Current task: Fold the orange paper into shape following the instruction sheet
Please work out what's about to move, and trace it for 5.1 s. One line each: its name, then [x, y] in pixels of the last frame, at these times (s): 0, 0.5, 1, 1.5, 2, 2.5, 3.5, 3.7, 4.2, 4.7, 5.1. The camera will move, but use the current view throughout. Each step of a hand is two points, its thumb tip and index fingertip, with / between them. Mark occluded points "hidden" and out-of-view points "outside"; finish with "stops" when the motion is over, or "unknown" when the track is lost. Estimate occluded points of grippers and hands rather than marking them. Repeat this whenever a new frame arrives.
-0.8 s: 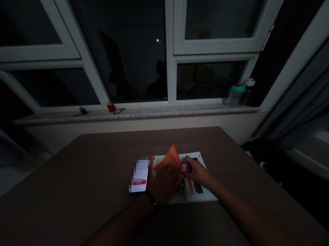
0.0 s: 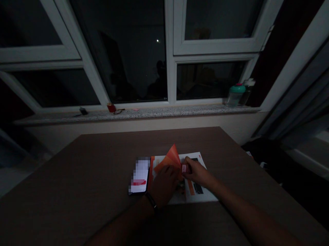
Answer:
orange folded paper: [173, 165] [173, 165] [173, 165] [172, 164] [171, 163] [170, 162] [167, 161] stops
small red tool with white label: [185, 168] [185, 164] [185, 171] [184, 166] [184, 166] [183, 171] [183, 173] [183, 169] [183, 178] [183, 171] [184, 179]
left hand: [178, 180]/[181, 172] [178, 181]/[181, 170] [179, 181]/[182, 173] [181, 183]/[179, 170] [185, 195]/[179, 169] [186, 196]/[181, 169] [183, 188]/[178, 168] [182, 187]/[179, 168] [178, 182]/[178, 167] stops
right hand: [185, 174]/[184, 168] [184, 169]/[184, 163] [185, 177]/[184, 170] [184, 172]/[183, 165] [183, 173]/[182, 167] [183, 178]/[183, 171] [183, 180]/[182, 172] [183, 176]/[181, 168] [184, 186]/[182, 178] [183, 177]/[182, 171] [185, 187]/[183, 178]

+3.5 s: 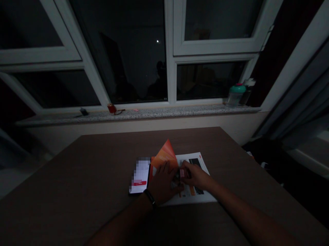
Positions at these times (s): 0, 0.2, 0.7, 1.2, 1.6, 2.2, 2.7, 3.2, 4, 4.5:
orange folded paper: [168, 161] [167, 161] [167, 161] [167, 161] [168, 161] [167, 161] [170, 164] [174, 170] stops
small red tool with white label: [183, 173] [183, 169] [183, 178] [183, 172] [184, 179] [183, 177] [184, 171] [186, 176] [185, 162] [184, 172]
left hand: [183, 189]/[179, 168] [182, 187]/[179, 168] [179, 182]/[178, 168] [180, 182]/[179, 169] [179, 182]/[179, 169] [178, 183]/[179, 169] [182, 185]/[182, 173] [182, 188]/[183, 182] [182, 188]/[183, 178] [182, 187]/[184, 178]
right hand: [183, 180]/[182, 173] [183, 176]/[181, 169] [184, 187]/[182, 178] [183, 177]/[182, 171] [185, 187]/[183, 178] [184, 185]/[182, 176] [184, 178]/[181, 170] [186, 185]/[183, 177] [186, 167]/[183, 163] [186, 178]/[182, 174]

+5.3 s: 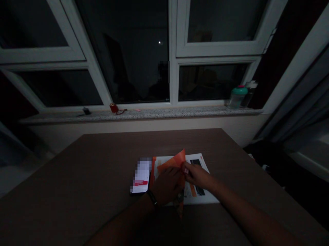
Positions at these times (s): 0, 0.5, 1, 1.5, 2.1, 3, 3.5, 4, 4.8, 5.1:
orange folded paper: [176, 172] [176, 172] [173, 176] [170, 177] [170, 178] [170, 180] [169, 182] stops
left hand: [183, 187]/[186, 176] [183, 187]/[185, 175] [182, 184]/[183, 181] [180, 183]/[180, 183] [181, 183]/[182, 181] [181, 183]/[185, 177] [181, 182]/[185, 175] [182, 178]/[185, 174] stops
right hand: [187, 176]/[184, 173] [187, 172]/[184, 170] [188, 173]/[183, 169] [186, 177]/[183, 174] [188, 169]/[186, 167] [188, 169]/[186, 167] [186, 173]/[184, 171] [186, 170]/[184, 168] [185, 172]/[183, 170] [187, 166]/[184, 165]

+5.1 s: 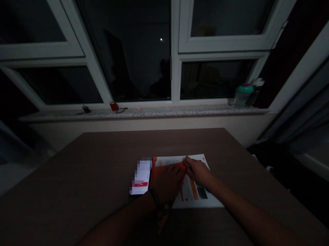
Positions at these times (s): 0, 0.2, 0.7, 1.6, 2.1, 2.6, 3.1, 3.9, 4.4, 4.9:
orange folded paper: [168, 183] [168, 183] [167, 183] [166, 191] stops
small red tool with white label: [187, 165] [187, 168] [188, 163] [187, 163] [195, 162] [186, 168] [190, 163] [187, 169] [190, 163] [188, 164]
right hand: [188, 167]/[185, 166] [187, 170]/[184, 168] [190, 166]/[187, 163] [189, 166]/[186, 164] [194, 165]/[192, 163] [187, 171]/[185, 170] [191, 164]/[189, 163] [189, 172]/[186, 172] [192, 166]/[189, 166] [191, 166]/[188, 166]

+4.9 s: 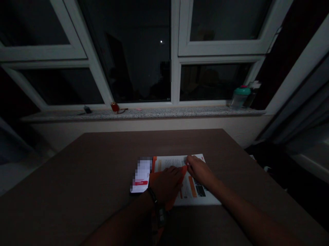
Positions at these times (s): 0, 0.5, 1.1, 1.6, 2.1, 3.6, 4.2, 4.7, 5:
orange folded paper: [165, 191] [167, 190] [167, 190] [167, 190] [167, 190] [172, 182] stops
right hand: [190, 166]/[188, 166] [190, 168]/[188, 167] [190, 166]/[187, 165] [189, 167]/[188, 167] [189, 165]/[187, 165] [188, 172]/[185, 171] [188, 167]/[186, 166] [188, 171]/[185, 171] [188, 170]/[186, 170]

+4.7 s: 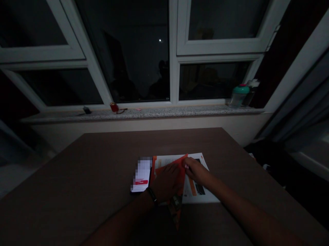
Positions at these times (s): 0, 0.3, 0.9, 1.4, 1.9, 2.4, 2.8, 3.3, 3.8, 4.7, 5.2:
orange folded paper: [172, 182] [173, 182] [174, 180] [174, 177] [175, 177] [175, 177] [177, 173] [176, 172] [177, 170] [175, 167] [173, 164]
small red tool with white label: [187, 166] [187, 165] [188, 163] [186, 172] [186, 164] [187, 164] [187, 167] [188, 169] [187, 168] [185, 173] [184, 167]
left hand: [181, 185]/[183, 170] [181, 185]/[183, 171] [180, 185]/[182, 169] [182, 186]/[184, 171] [180, 185]/[183, 172] [180, 185]/[181, 169] [180, 183]/[182, 170] [182, 184]/[184, 171] [181, 184]/[183, 171] [180, 182]/[181, 167] [178, 179]/[178, 166]
right hand: [188, 170]/[185, 170] [188, 169]/[186, 169] [189, 166]/[186, 165] [188, 177]/[183, 174] [187, 167]/[185, 167] [188, 166]/[186, 166] [188, 170]/[185, 169] [188, 173]/[185, 172] [188, 170]/[185, 170] [185, 176]/[184, 177] [185, 171]/[181, 167]

